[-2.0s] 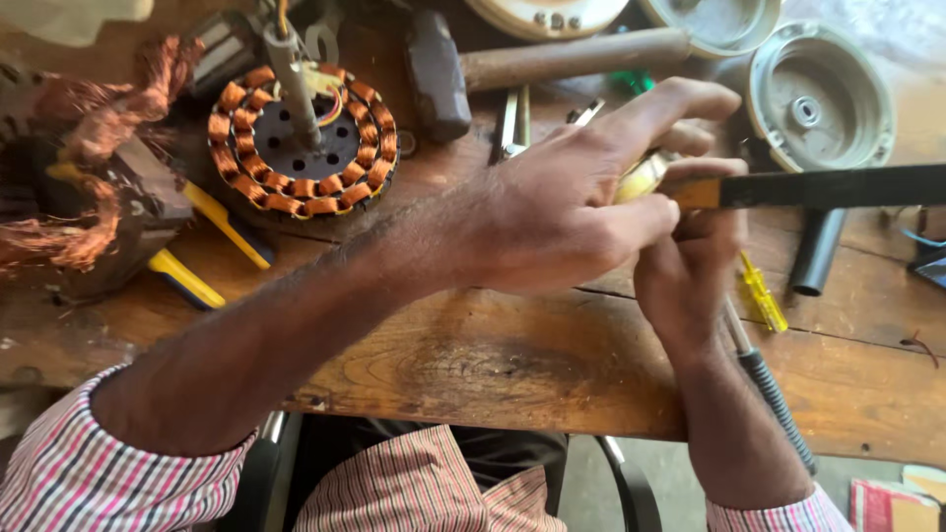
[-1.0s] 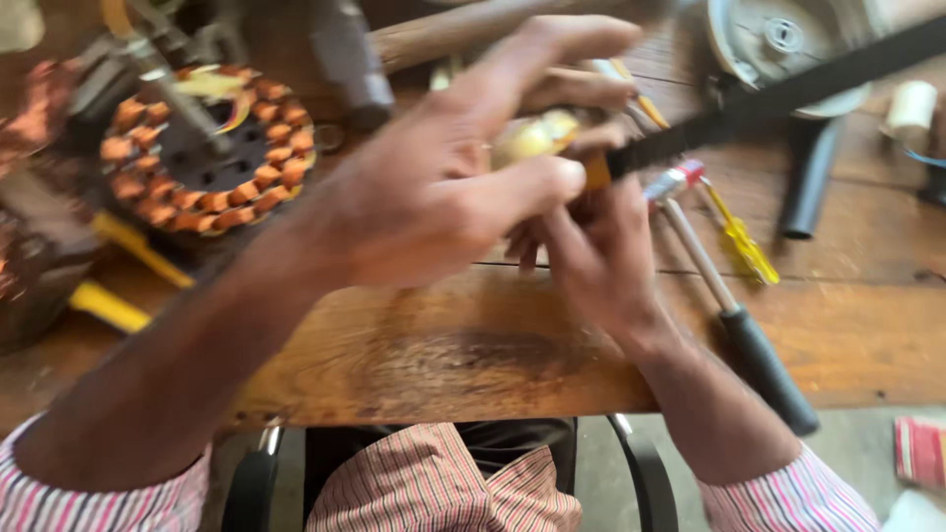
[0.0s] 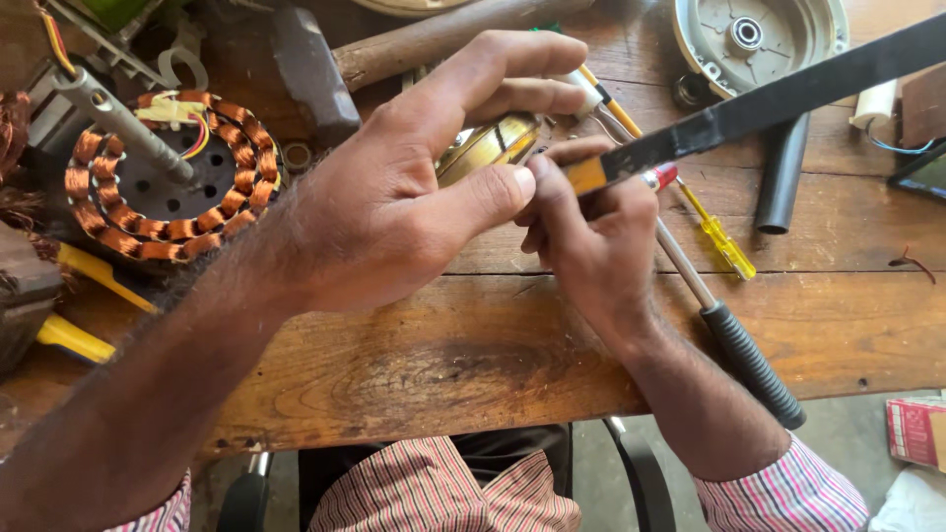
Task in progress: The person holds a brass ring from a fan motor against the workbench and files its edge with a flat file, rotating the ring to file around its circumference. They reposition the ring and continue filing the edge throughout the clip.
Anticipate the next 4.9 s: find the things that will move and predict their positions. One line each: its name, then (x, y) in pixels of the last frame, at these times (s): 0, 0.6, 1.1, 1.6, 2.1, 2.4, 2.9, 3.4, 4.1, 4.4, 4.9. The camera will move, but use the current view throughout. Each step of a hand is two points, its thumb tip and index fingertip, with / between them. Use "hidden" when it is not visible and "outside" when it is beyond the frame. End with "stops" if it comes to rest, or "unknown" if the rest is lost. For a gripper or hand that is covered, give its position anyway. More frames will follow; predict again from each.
brass motor ring: (485, 148) (476, 138) (479, 138) (478, 134) (459, 140) (454, 144) (454, 192) (459, 134) (508, 153) stops
flat black and orange file: (746, 114) hidden hidden hidden hidden hidden (750, 264) (757, 175) (722, 158) (715, 146) (696, 178)
left hand: (512, 176)/(571, 54) (507, 169)/(568, 43) (504, 177)/(569, 49) (496, 161)/(556, 43) (486, 162)/(544, 36) (486, 159)/(547, 37) (484, 154)/(545, 37) (506, 153)/(563, 27) (524, 183)/(580, 90) (525, 185)/(574, 93) (528, 191)/(572, 86)
right hand: (531, 171)/(528, 172) (890, 301)/(893, 252) (894, 329)/(911, 280) (921, 313)/(945, 257) (832, 263)/(856, 207) (804, 266)/(828, 206) (659, 162)/(612, 109) (676, 171)/(673, 125) (570, 158)/(601, 143) (564, 164)/(589, 151) (534, 176)/(557, 158)

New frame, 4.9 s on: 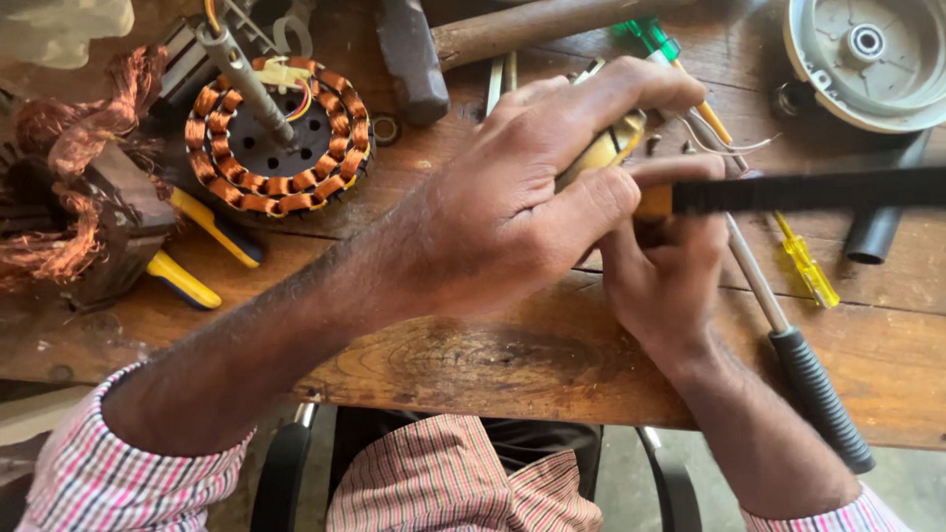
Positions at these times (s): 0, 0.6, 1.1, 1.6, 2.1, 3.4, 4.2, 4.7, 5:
brass motor ring: (603, 151) (603, 149) (603, 145) (603, 153) (599, 156) (597, 154) (591, 150) (588, 178) (614, 183)
flat black and orange file: (798, 192) (793, 184) (805, 152) (784, 164) (776, 134) (747, 111) (763, 118) (814, 188) (811, 183)
left hand: (623, 187)/(684, 84) (630, 184)/(675, 93) (619, 184)/(677, 87) (624, 189)/(685, 85) (616, 195)/(666, 93) (616, 187)/(672, 84) (600, 177)/(668, 61) (644, 185)/(668, 137) (645, 211)/(685, 107)
right hand: (618, 174)/(644, 158) (622, 176)/(636, 165) (635, 178)/(629, 176) (613, 181)/(623, 175) (588, 200)/(601, 181) (588, 197)/(591, 179) (585, 218)/(586, 209) (685, 168)/(721, 161) (688, 159)/(727, 156)

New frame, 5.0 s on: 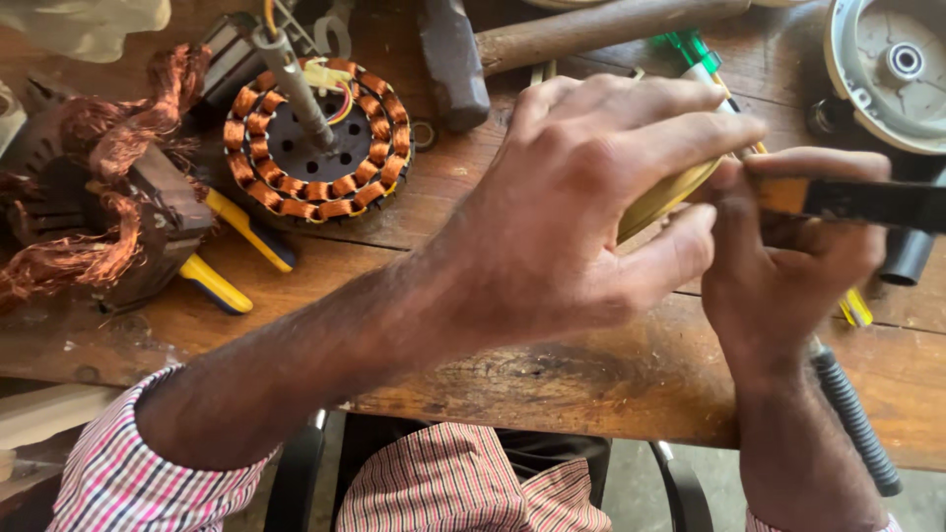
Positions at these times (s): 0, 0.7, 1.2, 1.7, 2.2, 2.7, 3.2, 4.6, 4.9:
brass motor ring: (662, 198) (637, 161) (622, 199) (631, 208) (636, 205) (675, 131) (624, 195) (638, 198) (648, 210)
flat black and orange file: (857, 202) (834, 184) (842, 192) (855, 216) (843, 254) (837, 173) (827, 184) (832, 211) (845, 183)
left hand: (695, 229)/(742, 123) (599, 173)/(683, 86) (715, 207)/(731, 122) (756, 222)/(740, 142) (703, 230)/(746, 145) (660, 175)/(703, 36) (681, 218)/(685, 139) (707, 236)/(711, 173) (703, 245)/(708, 185)
right hand: (726, 173)/(768, 171) (644, 190)/(668, 182) (668, 181)/(683, 172) (663, 180)/(693, 184) (679, 199)/(708, 187) (695, 156)/(726, 157) (683, 177)/(723, 174) (695, 189)/(768, 178) (660, 216)/(749, 185)

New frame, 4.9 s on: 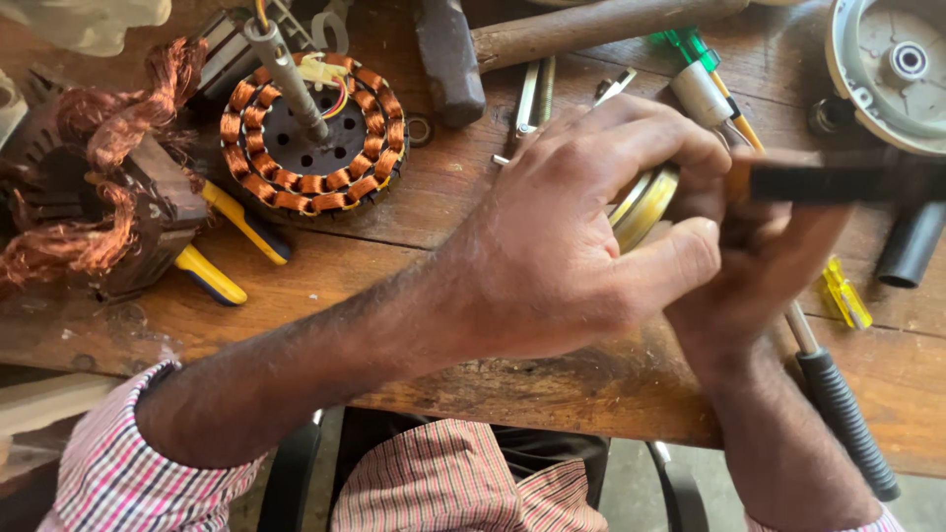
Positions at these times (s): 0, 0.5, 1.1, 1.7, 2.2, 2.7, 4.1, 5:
flat black and orange file: (843, 183) (843, 180) (838, 150) (832, 143) (840, 159) (837, 155) (837, 145) (827, 219)
left hand: (695, 242)/(702, 182) (707, 260)/(723, 190) (692, 249)/(712, 187) (699, 245)/(713, 169) (695, 253)/(714, 184) (695, 253)/(707, 197) (690, 244)/(705, 185) (688, 228)/(699, 153)
right hand: (658, 216)/(746, 185) (683, 195)/(756, 163) (680, 179)/(735, 163) (668, 177)/(722, 153) (678, 185)/(746, 153) (684, 175)/(744, 159) (676, 183)/(740, 154) (667, 191)/(745, 174)

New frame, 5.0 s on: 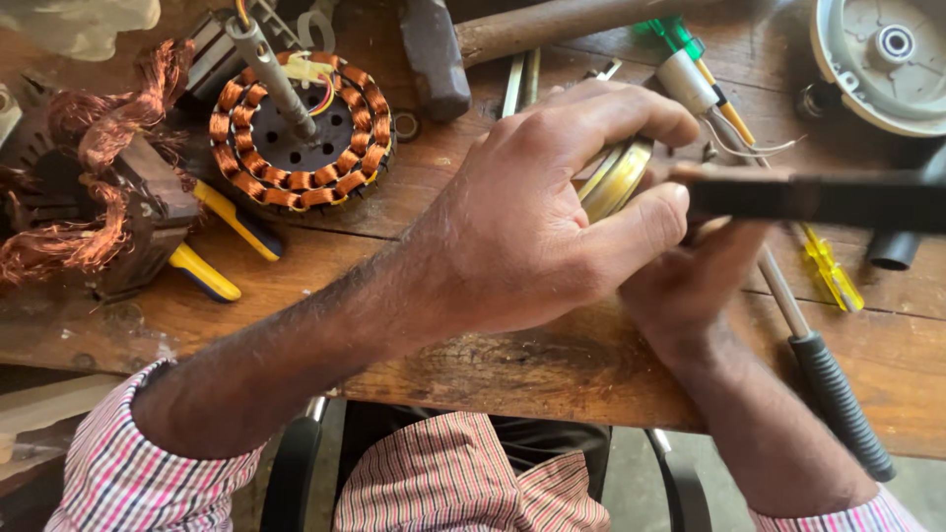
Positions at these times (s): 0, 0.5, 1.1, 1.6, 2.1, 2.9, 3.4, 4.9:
brass motor ring: (613, 179) (615, 187) (608, 181) (603, 171) (602, 173) (598, 165) (598, 156) hidden
flat black and orange file: (813, 201) (818, 159) (897, 125) (897, 131) (896, 150) (855, 122) (865, 151) (878, 178)
left hand: (667, 210)/(678, 136) (677, 216)/(684, 147) (676, 208)/(694, 132) (664, 197)/(684, 126) (663, 199)/(683, 133) (658, 188)/(678, 122) (668, 198)/(697, 84) (705, 163)/(722, 123)
right hand: (655, 179)/(731, 159) (648, 180)/(721, 149) (644, 169)/(685, 136) (630, 174)/(663, 147) (645, 167)/(687, 146) (622, 185)/(654, 153) (655, 158)/(698, 144) (691, 166)/(732, 161)

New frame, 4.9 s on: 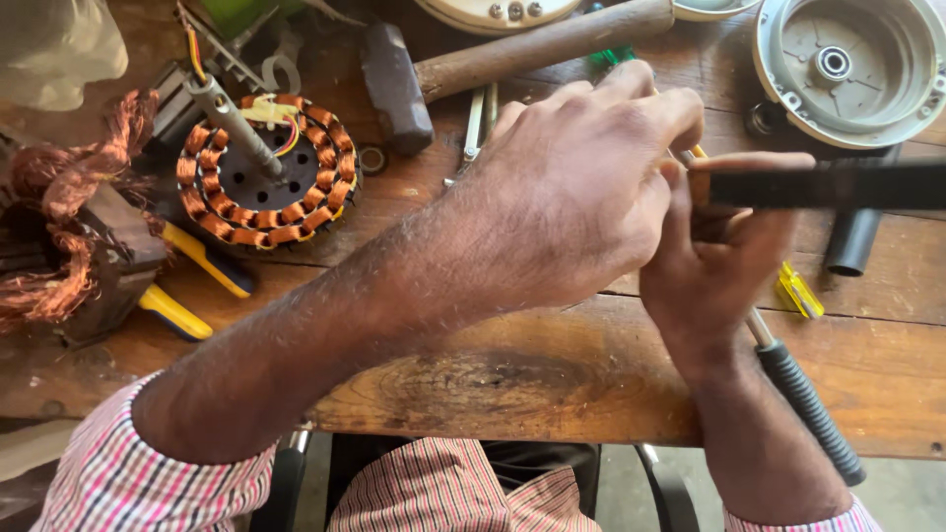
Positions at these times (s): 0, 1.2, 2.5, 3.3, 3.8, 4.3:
flat black and orange file: (820, 188) (879, 240) (884, 212) (912, 189) (913, 189) (917, 156)
left hand: (652, 182)/(666, 144) (629, 187)/(651, 127) (623, 185)/(642, 127) (625, 182)/(646, 122) stops
right hand: (649, 182)/(686, 176) (641, 193)/(684, 193) (611, 212)/(648, 199) (657, 183)/(685, 179) (651, 178)/(684, 170) (639, 176)/(668, 168)

